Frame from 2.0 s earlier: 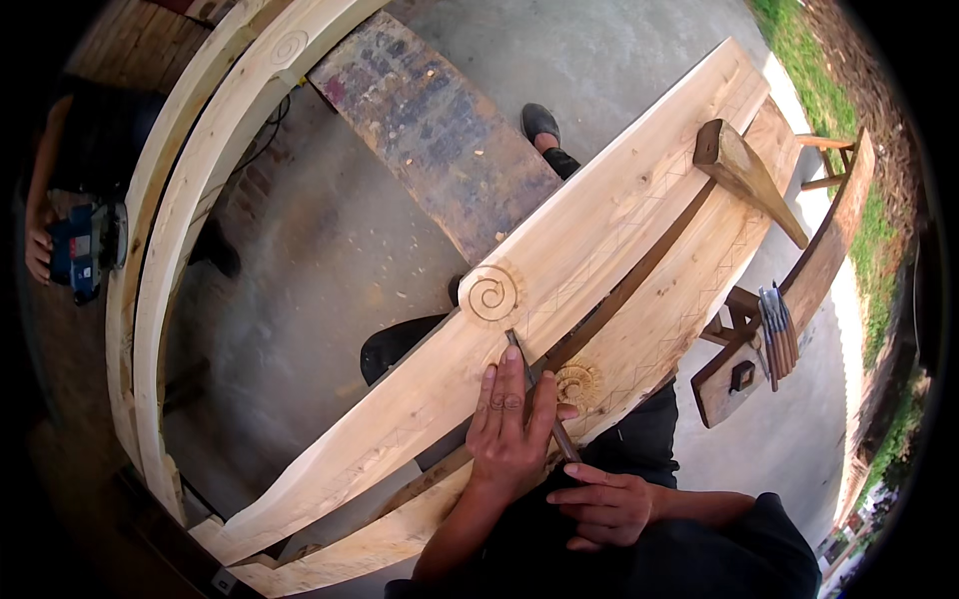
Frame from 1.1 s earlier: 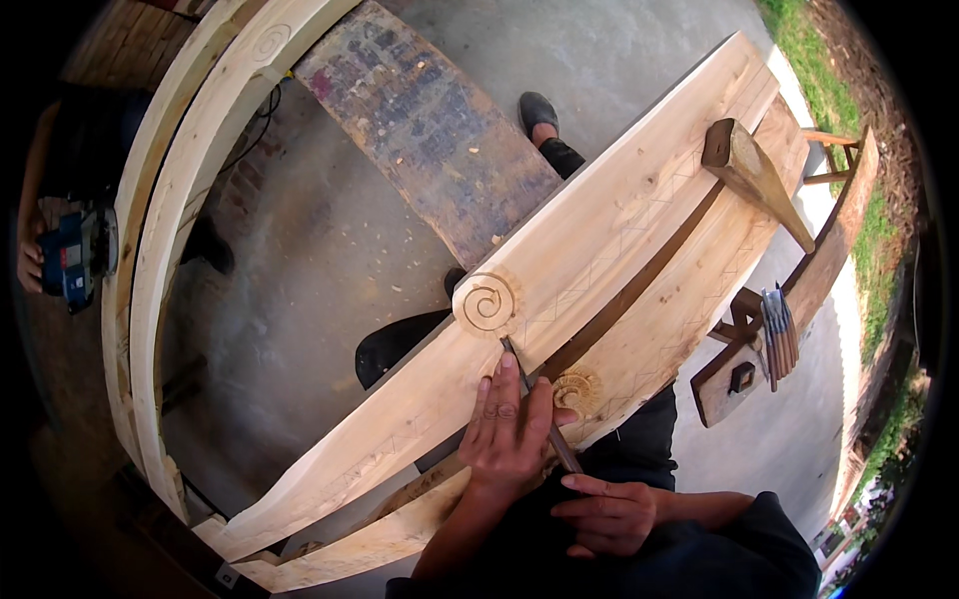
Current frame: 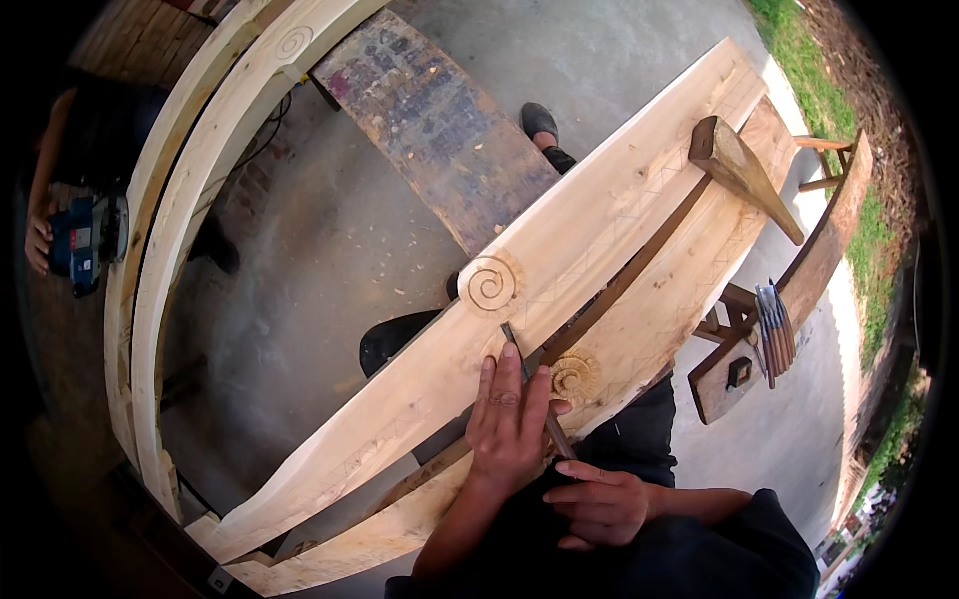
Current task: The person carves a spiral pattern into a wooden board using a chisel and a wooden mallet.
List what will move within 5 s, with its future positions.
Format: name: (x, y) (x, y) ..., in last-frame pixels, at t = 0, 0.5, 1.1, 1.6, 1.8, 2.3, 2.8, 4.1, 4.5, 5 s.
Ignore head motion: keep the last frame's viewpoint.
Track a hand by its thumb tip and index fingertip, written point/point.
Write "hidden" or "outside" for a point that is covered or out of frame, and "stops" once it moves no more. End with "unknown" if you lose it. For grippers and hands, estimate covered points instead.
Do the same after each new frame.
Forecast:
long chisel with dark wooden handle: (550, 421) (549, 421) (547, 421) (546, 422) (545, 422) (544, 423) (542, 423) (542, 425) (610, 473) (806, 414)
left hand: (568, 395)/(540, 366) (567, 394)/(539, 363) (568, 395)/(538, 364) (562, 391)/(534, 366) (560, 391)/(533, 366) (560, 390)/(531, 365) (554, 386)/(528, 361) (552, 389)/(532, 365) (612, 425)/(607, 391) (585, 423)/(584, 406)
right hand: (557, 537)/(575, 516) (554, 536)/(570, 515) (554, 543)/(573, 521) (547, 551)/(581, 528) (549, 547)/(575, 525) (548, 543)/(573, 525) (541, 538)/(560, 519) (538, 521)/(547, 513) (580, 500)/(596, 491) (809, 400)/(806, 393)

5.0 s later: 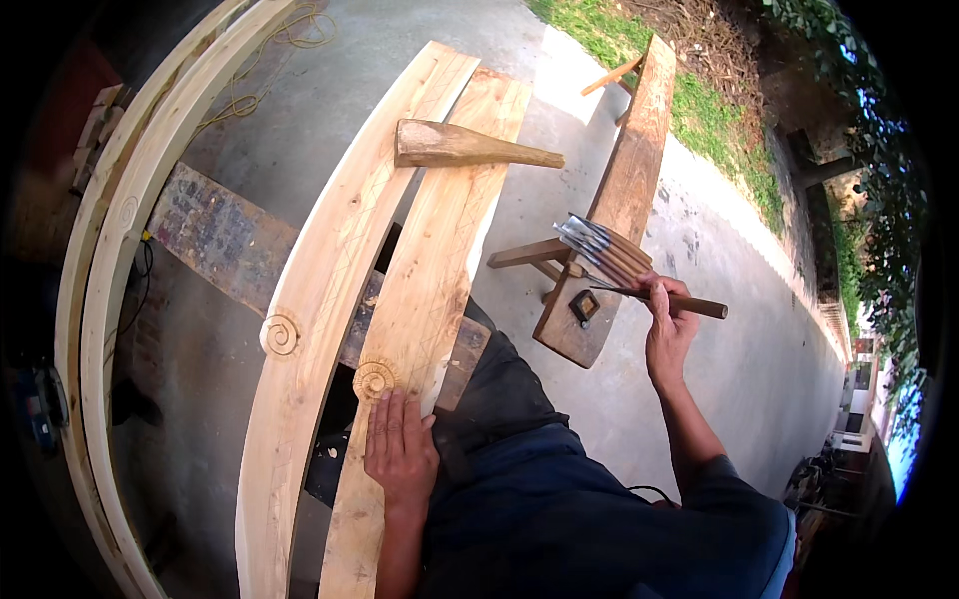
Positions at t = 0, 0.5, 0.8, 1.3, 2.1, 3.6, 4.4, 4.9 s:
long chisel with dark wooden handle: (664, 299) (640, 311) (489, 391) (349, 453) (344, 445) stops
left hand: (424, 414)/(412, 400) (416, 414)/(413, 399) (412, 459)/(383, 423) (376, 527)/(359, 504) (375, 502)/(385, 486) (374, 508)/(380, 493) stops
right hand: (658, 286)/(651, 282) (635, 299)/(626, 300) (457, 401)/(464, 381) (368, 506)/(353, 468) (342, 483)/(347, 451) (329, 476)/(342, 452) (326, 470)/(341, 446) (329, 483)/(341, 456)

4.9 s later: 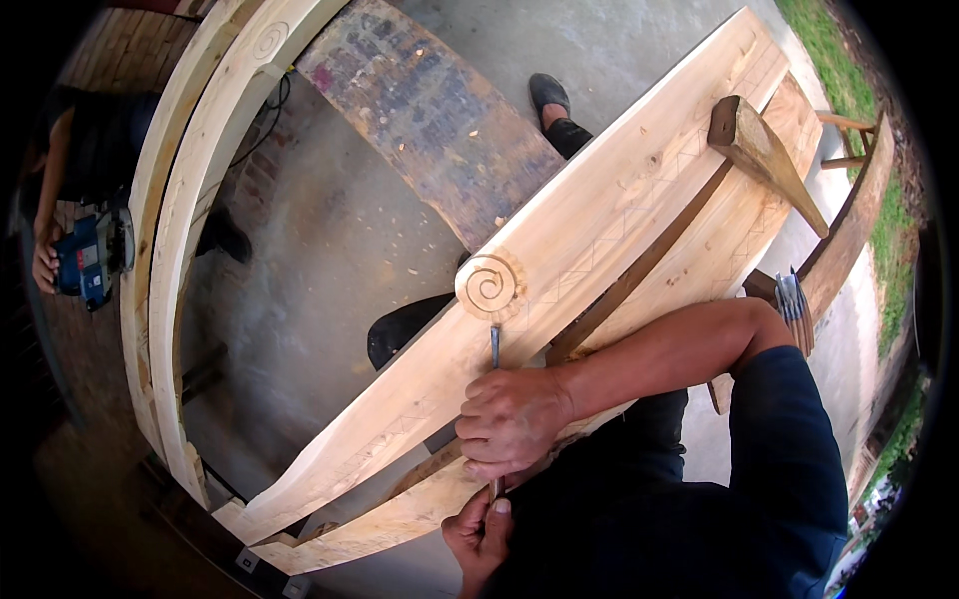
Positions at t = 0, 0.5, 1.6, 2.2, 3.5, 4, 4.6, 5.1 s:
long chisel with dark wooden handle: (496, 422) (496, 423) (496, 422) (496, 422) (494, 421) (495, 417) (516, 430) (577, 414)
left hand: (501, 499)/(508, 481) (499, 498)/(509, 480) (499, 497)/(506, 478) (500, 498)/(507, 479) (499, 496)/(498, 477) (497, 497)/(502, 481) (503, 506)/(504, 483) (501, 476)/(499, 441)
right hand: (471, 467)/(497, 442) (472, 465)/(495, 439) (471, 463)/(496, 439) (471, 462)/(496, 438) (465, 456)/(493, 437) (468, 452)/(493, 432) (486, 475)/(523, 447) (547, 426)/(590, 407)

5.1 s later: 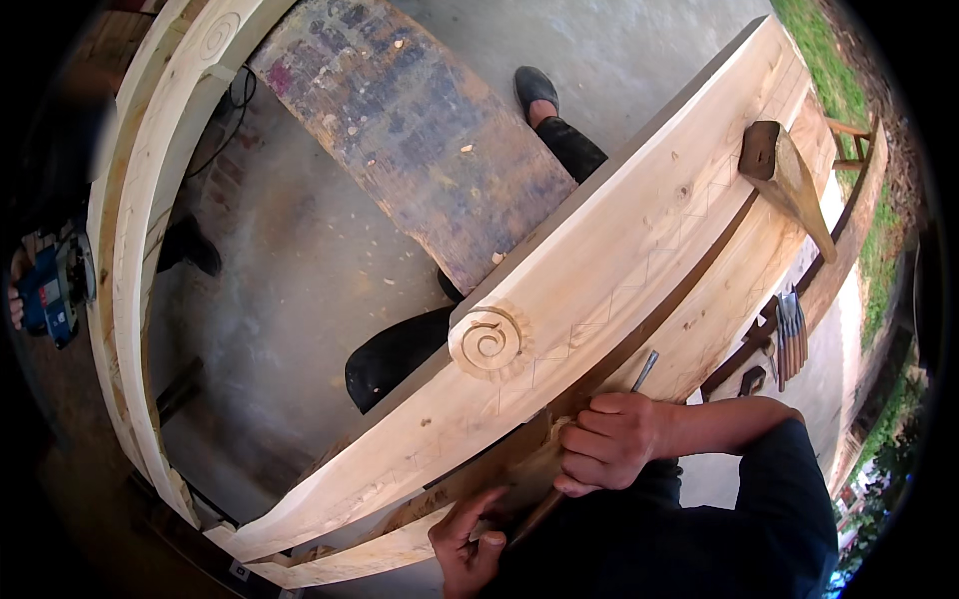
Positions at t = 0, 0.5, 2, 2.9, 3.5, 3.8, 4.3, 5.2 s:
long chisel with dark wooden handle: (581, 461) (492, 473) (489, 470) (495, 460) (466, 475) (469, 467) stops
left hand: (504, 526)/(498, 486) (494, 560)/(492, 517) (495, 549)/(492, 514) (490, 541)/(499, 503) (463, 552)/(463, 514) (460, 546)/(462, 513) (454, 546)/(455, 513) (451, 547)/(451, 520)
right hand: (551, 475)/(595, 454) (469, 528)/(496, 495) (463, 516)/(493, 489) (464, 505)/(494, 480) (442, 522)/(476, 494) (442, 516)/(475, 488) (437, 517)/(469, 485) (432, 516)/(467, 486)

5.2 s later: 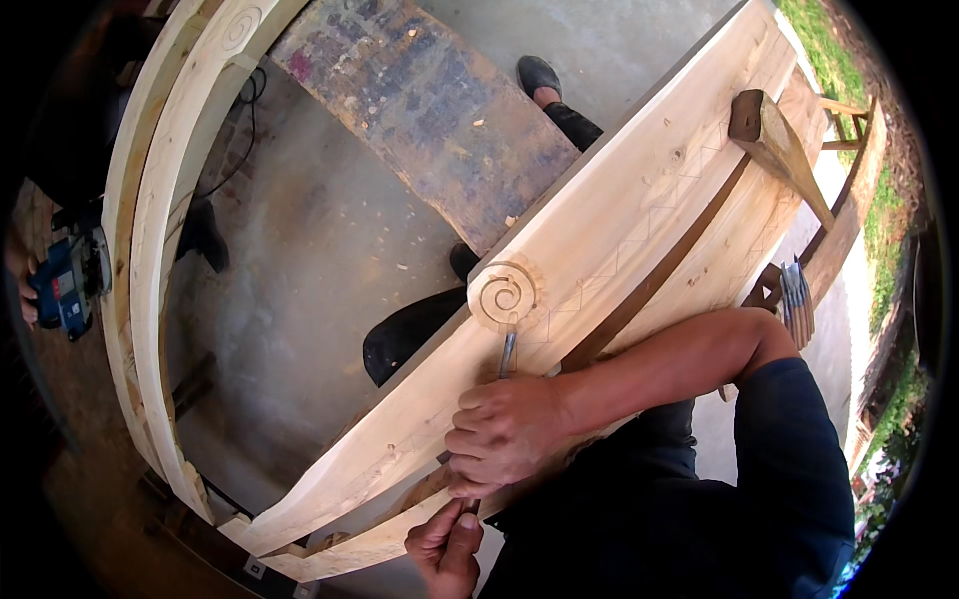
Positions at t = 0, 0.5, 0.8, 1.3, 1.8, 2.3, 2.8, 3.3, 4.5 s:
long chisel with dark wooden handle: (487, 431) (483, 437) (484, 437) (479, 429) (493, 442) (488, 437) (649, 419) (665, 426) (580, 429)
left hand: (472, 516)/(470, 489) (475, 515)/(473, 488) (474, 515)/(472, 487) (466, 506)/(466, 477) (484, 522)/(482, 495) (482, 513)/(483, 488) (502, 481)/(475, 432) (559, 465)/(552, 459) (485, 445)/(491, 435)
right hand: (453, 483)/(487, 451) (459, 490)/(488, 456) (458, 488)/(487, 454) (448, 472)/(478, 448) (463, 495)/(494, 462) (462, 487)/(492, 455) (653, 393)/(667, 410) (670, 426)/(653, 446) (552, 441)/(570, 448)

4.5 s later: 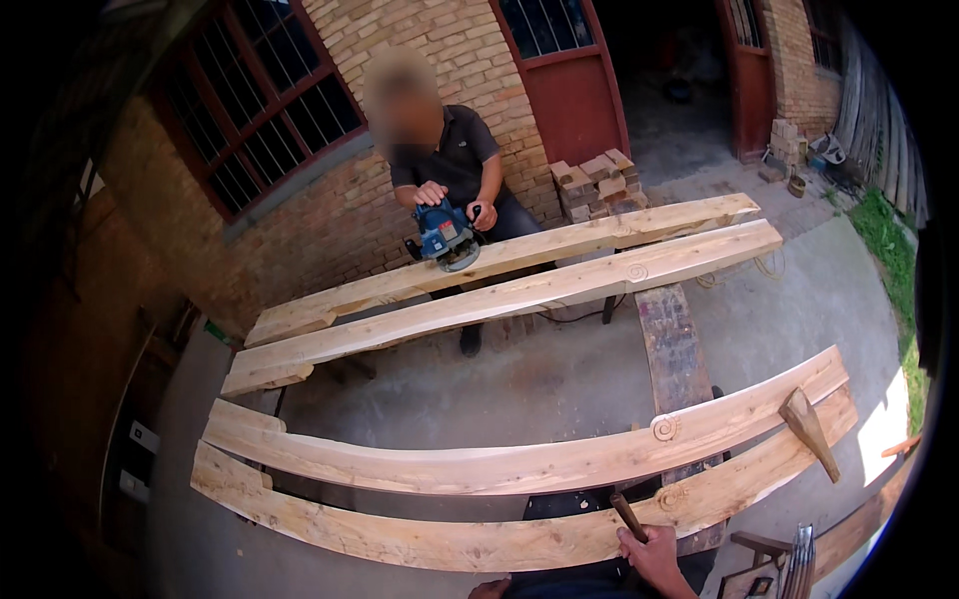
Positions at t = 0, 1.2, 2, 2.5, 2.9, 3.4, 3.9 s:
long chisel with dark wooden handle: (640, 535) (630, 540) outside outside (732, 516) (701, 516) (615, 495)
left hand: (510, 579)/(513, 583) (510, 580)/(508, 585) (519, 427)/(451, 371) (484, 403)/(436, 365) (537, 457)/(497, 412) (560, 528)/(545, 500) (549, 502)/(551, 491)
right hand: (621, 533)/(622, 551) (613, 537)/(616, 553) (805, 586)/(784, 597) (779, 590)/(771, 597) (735, 500)/(737, 486) (686, 507)/(704, 473) (596, 495)/(618, 493)

